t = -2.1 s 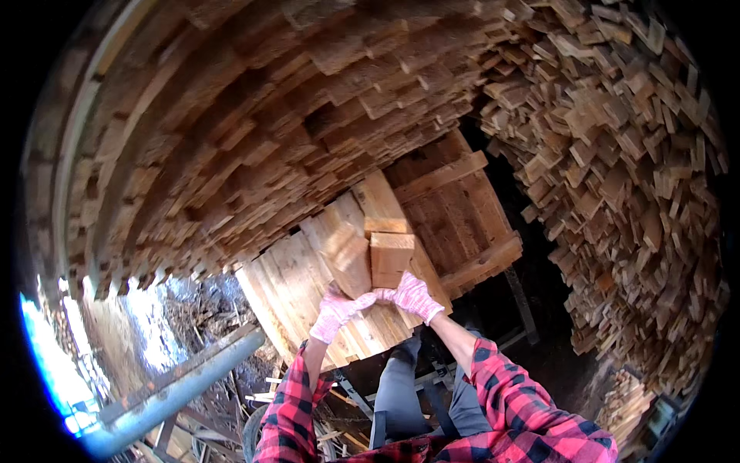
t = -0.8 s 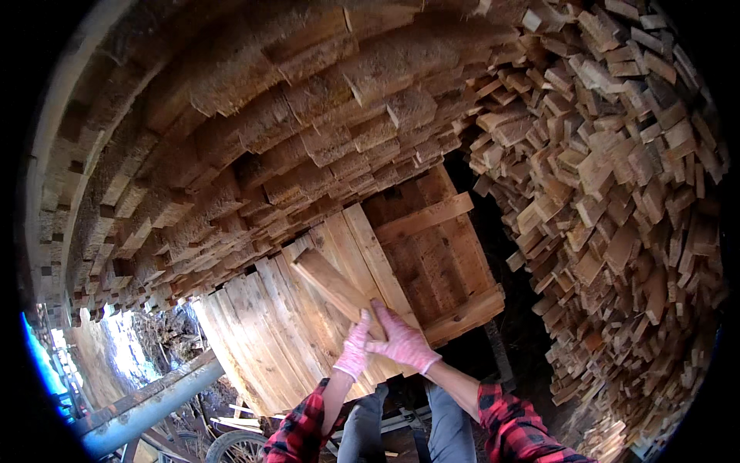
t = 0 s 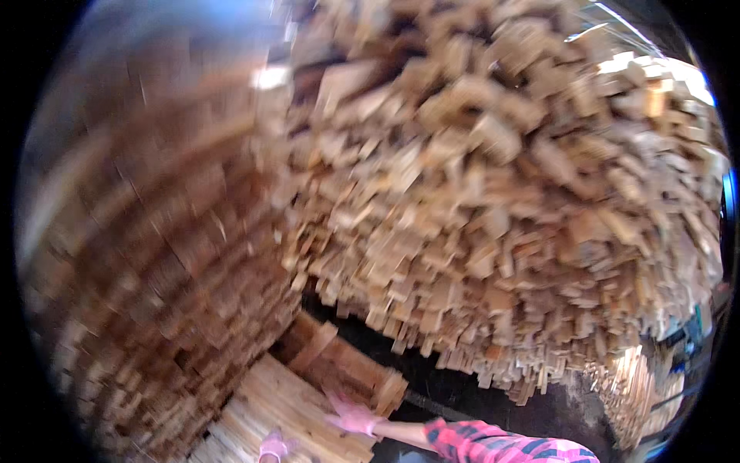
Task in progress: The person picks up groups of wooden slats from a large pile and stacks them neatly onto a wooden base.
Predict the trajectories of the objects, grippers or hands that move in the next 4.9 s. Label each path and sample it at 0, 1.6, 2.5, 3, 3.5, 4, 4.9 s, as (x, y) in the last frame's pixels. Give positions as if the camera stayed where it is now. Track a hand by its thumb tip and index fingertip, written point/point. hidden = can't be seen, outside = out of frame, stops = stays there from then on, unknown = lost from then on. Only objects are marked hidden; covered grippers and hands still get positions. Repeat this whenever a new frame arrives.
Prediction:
thick bundle of wooden slats: hidden outside (562, 204) (295, 430) (243, 443) (312, 436) (310, 420)
left hand: (301, 442)/(278, 426) outside/(607, 21) (540, 220)/(514, 214) outside/(307, 430) outside/(259, 459) (289, 432)/(296, 428) (290, 411)/(300, 409)

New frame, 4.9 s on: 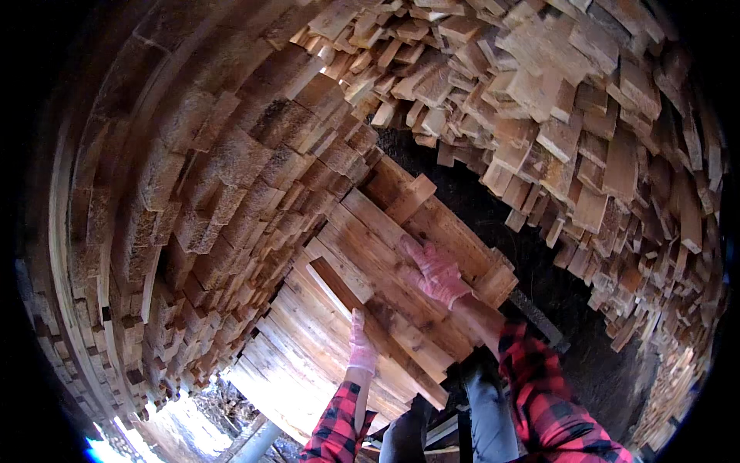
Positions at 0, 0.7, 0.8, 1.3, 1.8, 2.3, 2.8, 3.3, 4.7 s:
thick bundle of wooden slats: (376, 331) (409, 289) (409, 289) (409, 289) hidden hidden hidden hidden hidden
left hand: (355, 311)/(373, 300) (412, 326)/(368, 285) (404, 329)/(367, 287) (621, 306)/(528, 109) unknown
right hand: (401, 275)/(406, 241) (422, 255)/(420, 234) (422, 262)/(422, 235) (551, 364)/(586, 289) unknown

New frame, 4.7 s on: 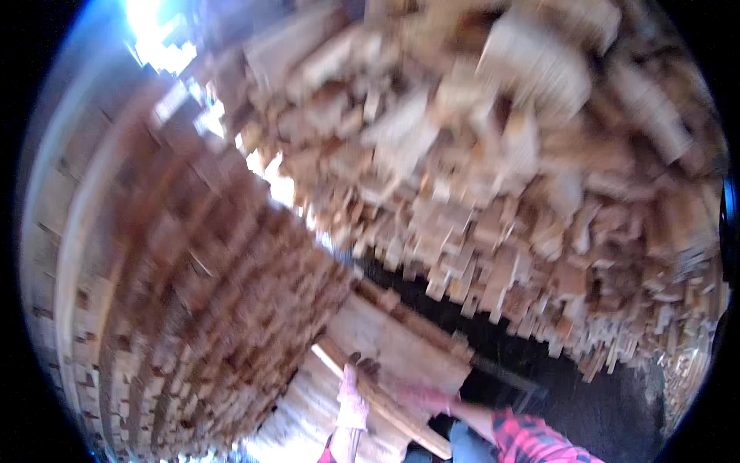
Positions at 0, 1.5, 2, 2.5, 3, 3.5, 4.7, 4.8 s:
pair of wooden slats: (382, 399) hidden (587, 281) (406, 427) (410, 303) (421, 323) hidden hidden
single wooden slat: hidden hidden (509, 238) (399, 428) (403, 327) (403, 327) hidden hidden

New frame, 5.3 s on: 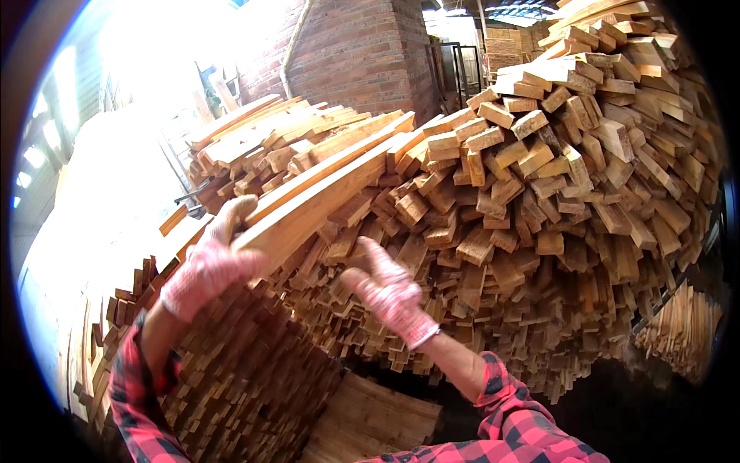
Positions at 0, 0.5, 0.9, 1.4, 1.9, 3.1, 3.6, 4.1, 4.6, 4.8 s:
bundle of long wooden slats: (318, 199) (325, 227) (340, 251) (335, 322) (367, 343) (346, 447) outside outside outside outside
left hand: (277, 256)/(269, 195) (309, 211)/(317, 206) (313, 252)/(322, 233) (312, 400)/(290, 358) (354, 366)/(355, 344) outside/(333, 461) outside outside stops
right hand: (353, 267)/(370, 235) (320, 235)/(317, 235) (313, 306)/(296, 291) (307, 413)/(304, 406) (373, 441)/(391, 407) (367, 458)/(356, 437) (420, 435)/(405, 437) (434, 439)/(414, 439) (423, 441)/(415, 443) (420, 444)/(412, 445)

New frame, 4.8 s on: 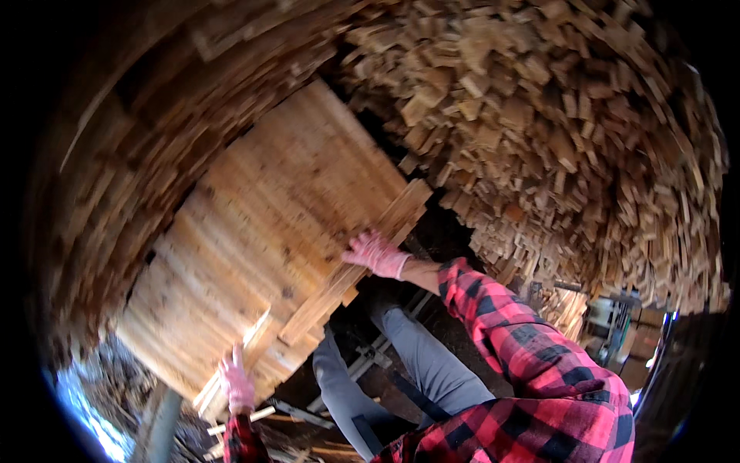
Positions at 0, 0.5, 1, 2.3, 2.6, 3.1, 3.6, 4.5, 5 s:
bundle of long wooden slats: (318, 295) (383, 242) stops
left hand: (252, 375)/(234, 345) (285, 321)/(262, 288) (609, 116)/(582, 24) unknown
right hand: (361, 259)/(347, 255) (365, 290)/(331, 269) unknown

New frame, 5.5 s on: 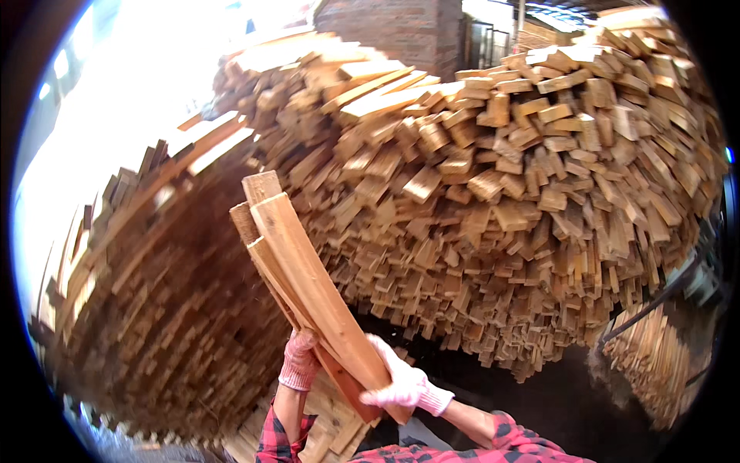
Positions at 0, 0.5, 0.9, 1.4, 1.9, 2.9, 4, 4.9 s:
bundle of four wooden slats: (312, 295) (295, 398) (293, 388) (282, 394) (292, 381) (308, 345) (308, 345) hidden
left hand: (309, 335)/(318, 313) (310, 410)/(300, 391) (309, 406)/(301, 396) (270, 438)/(256, 429) (266, 437)/(254, 425) (314, 415)/(306, 407) (318, 438)/(309, 437) (562, 162)/(559, 111)
right hand: (358, 395)/(365, 339) (314, 410)/(306, 385) (316, 403)/(307, 380) (333, 359)/(317, 349) (309, 365)/(303, 360) (419, 428)/(443, 408) (435, 361)/(457, 345) (678, 158)/(711, 140)

